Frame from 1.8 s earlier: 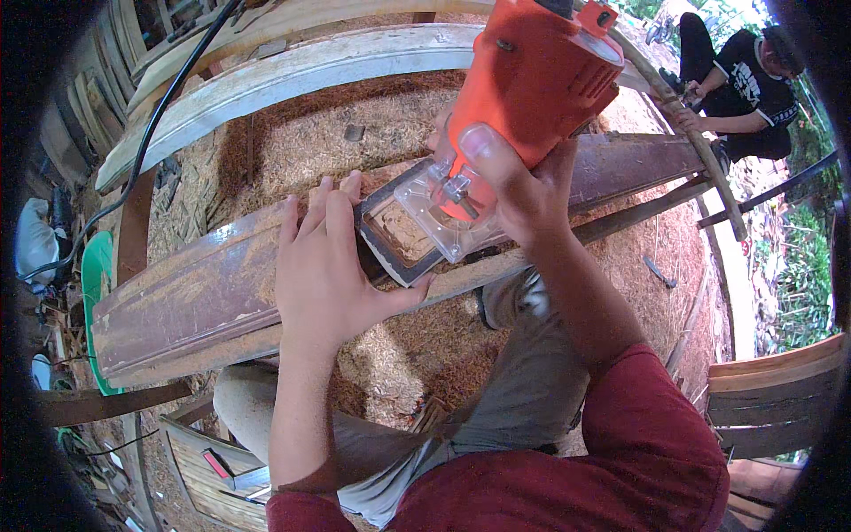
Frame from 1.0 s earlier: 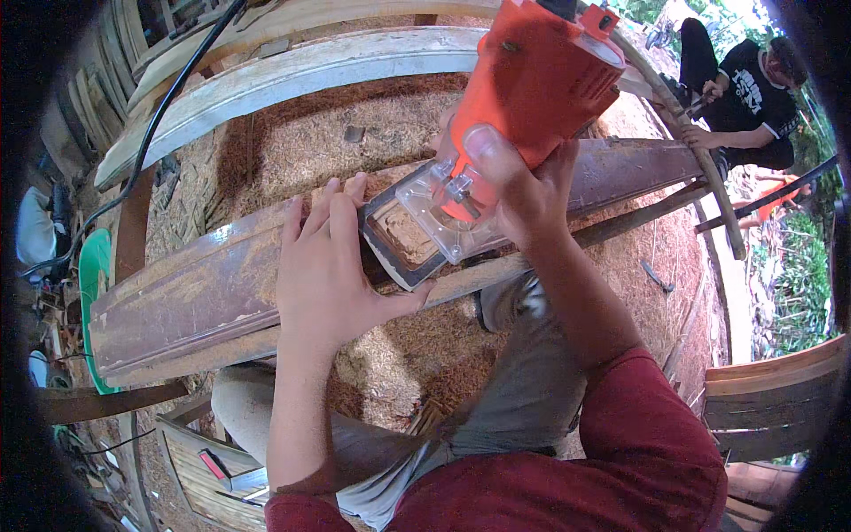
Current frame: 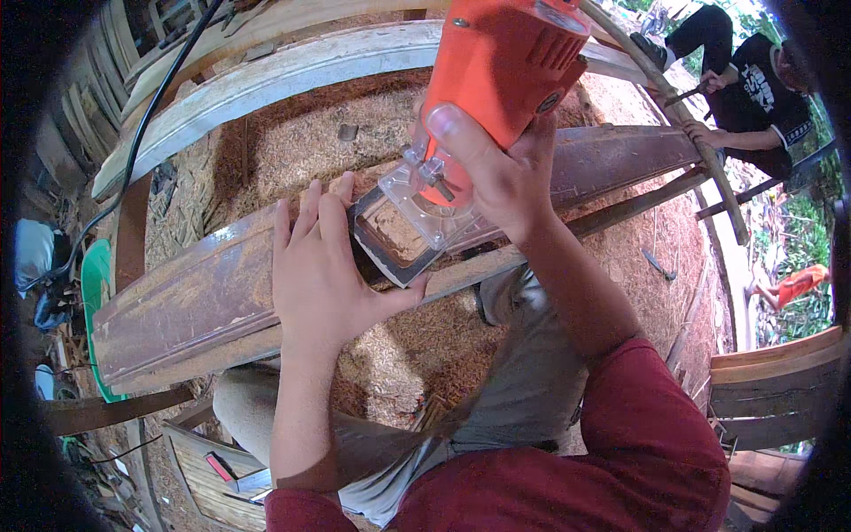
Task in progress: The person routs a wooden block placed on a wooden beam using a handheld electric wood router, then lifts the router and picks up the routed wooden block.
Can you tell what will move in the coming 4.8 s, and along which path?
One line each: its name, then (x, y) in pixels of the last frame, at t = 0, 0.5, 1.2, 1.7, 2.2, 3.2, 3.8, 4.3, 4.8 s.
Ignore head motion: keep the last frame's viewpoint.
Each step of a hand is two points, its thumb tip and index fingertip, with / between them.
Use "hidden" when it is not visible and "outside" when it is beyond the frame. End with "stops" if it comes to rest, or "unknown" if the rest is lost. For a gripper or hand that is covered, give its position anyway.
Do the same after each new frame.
orange electric wood router: (484, 97) (497, 103) (512, 112) (499, 103) (488, 94) (504, 104) (490, 98) (474, 88) (453, 86)
right hand: (418, 119)/(430, 90) (430, 120)/(438, 92) (443, 132)/(449, 94) (442, 119)/(453, 92) (429, 115)/(443, 85) (443, 128)/(454, 79) (427, 121)/(442, 91) (405, 117)/(425, 86) (386, 107)/(408, 73)

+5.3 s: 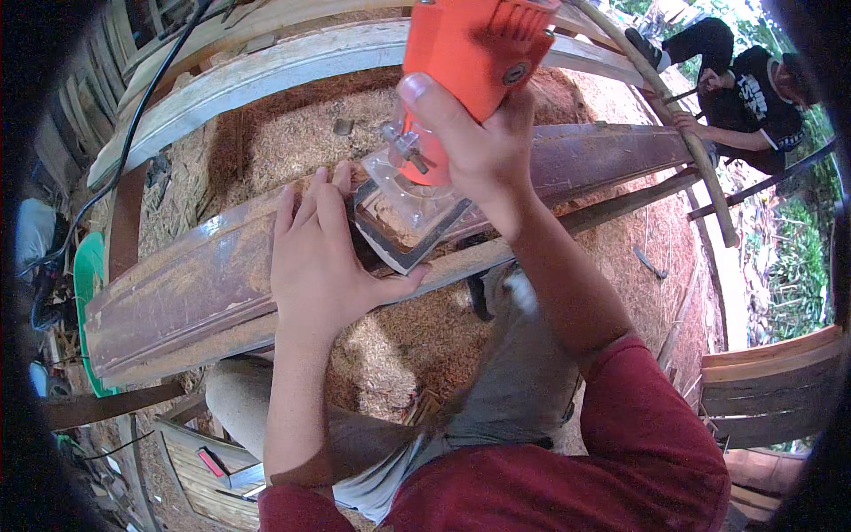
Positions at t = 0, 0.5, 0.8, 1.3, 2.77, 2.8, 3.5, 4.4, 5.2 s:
orange electric wood router: (456, 76) (465, 74) (460, 73) (448, 72) (507, 102) (503, 103) (478, 105) (454, 111) (452, 107)
dark hollowed wooden block: (395, 223) (396, 222) (397, 222) (394, 222) (385, 217) (384, 217) (378, 223) (369, 229) (367, 228)
left hand: (411, 270)/(337, 163) (411, 272)/(342, 165) (412, 271)/(342, 162) (407, 269)/(333, 163) (418, 278)/(324, 151) (415, 275)/(323, 150) (399, 273)/(321, 154) (393, 269)/(331, 162) (398, 269)/(329, 161)
right hand: (397, 92)/(412, 66) (407, 87)/(424, 64) (400, 86)/(417, 58) (387, 88)/(402, 60) (530, 64)/(477, 55) (512, 70)/(476, 58) (415, 131)/(414, 95) (381, 169)/(392, 99) (387, 158)/(393, 103)

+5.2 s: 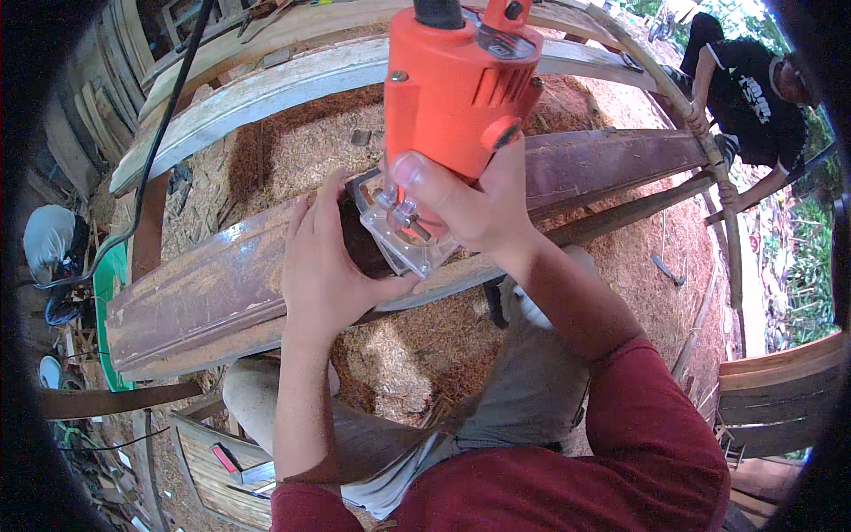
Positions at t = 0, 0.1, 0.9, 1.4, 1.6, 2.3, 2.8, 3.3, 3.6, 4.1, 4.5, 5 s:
orange electric wood router: (451, 122) (449, 124) (443, 117) (457, 114) (461, 113) (492, 109) (565, 111) (554, 122) (554, 135) (563, 134) (607, 119) (622, 125)
dark hollowed wooden block: (380, 235) (378, 237) (382, 235) (384, 234) (385, 234) (390, 228) (393, 215) (387, 215) (385, 215) (386, 213) (396, 215) (401, 212)
right hand: (391, 172)/(398, 120) (387, 173)/(395, 121) (383, 166)/(392, 114) (394, 156)/(402, 113) (398, 148)/(406, 109) (444, 117)/(438, 87) (655, 104)/(520, 56) (636, 108)/(505, 77) (635, 123)/(491, 96) (644, 133)/(495, 99) (684, 139)/(569, 65) (695, 127)/(605, 75)

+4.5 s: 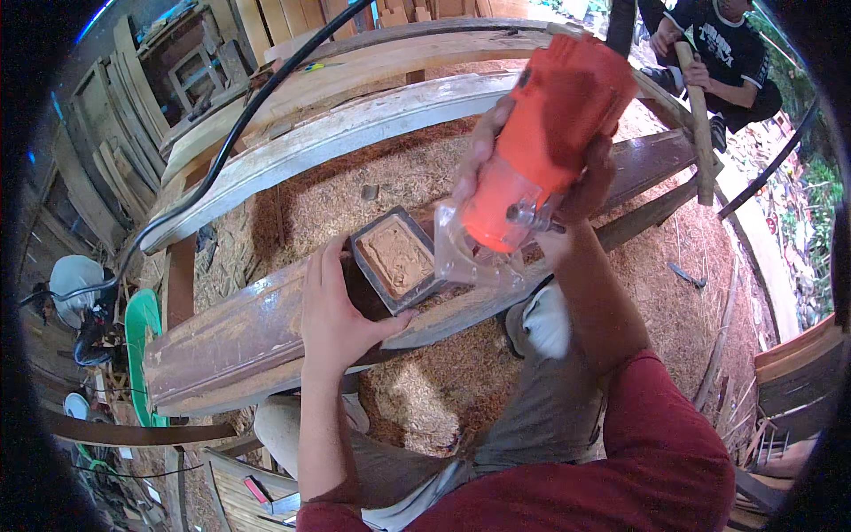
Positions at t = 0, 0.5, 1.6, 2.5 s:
orange electric wood router: (541, 153) (573, 150) (556, 152) (502, 150)
dark hollowed wooden block: (395, 263) (396, 260) (389, 260) (283, 283)
left hand: (401, 312)/(343, 233) (407, 306)/(340, 232) (419, 316)/(334, 244) (306, 278)/(249, 223)
right hand: (621, 149)/(500, 113) (645, 131)/(547, 107) (618, 125)/(530, 119) (546, 113)/(491, 117)

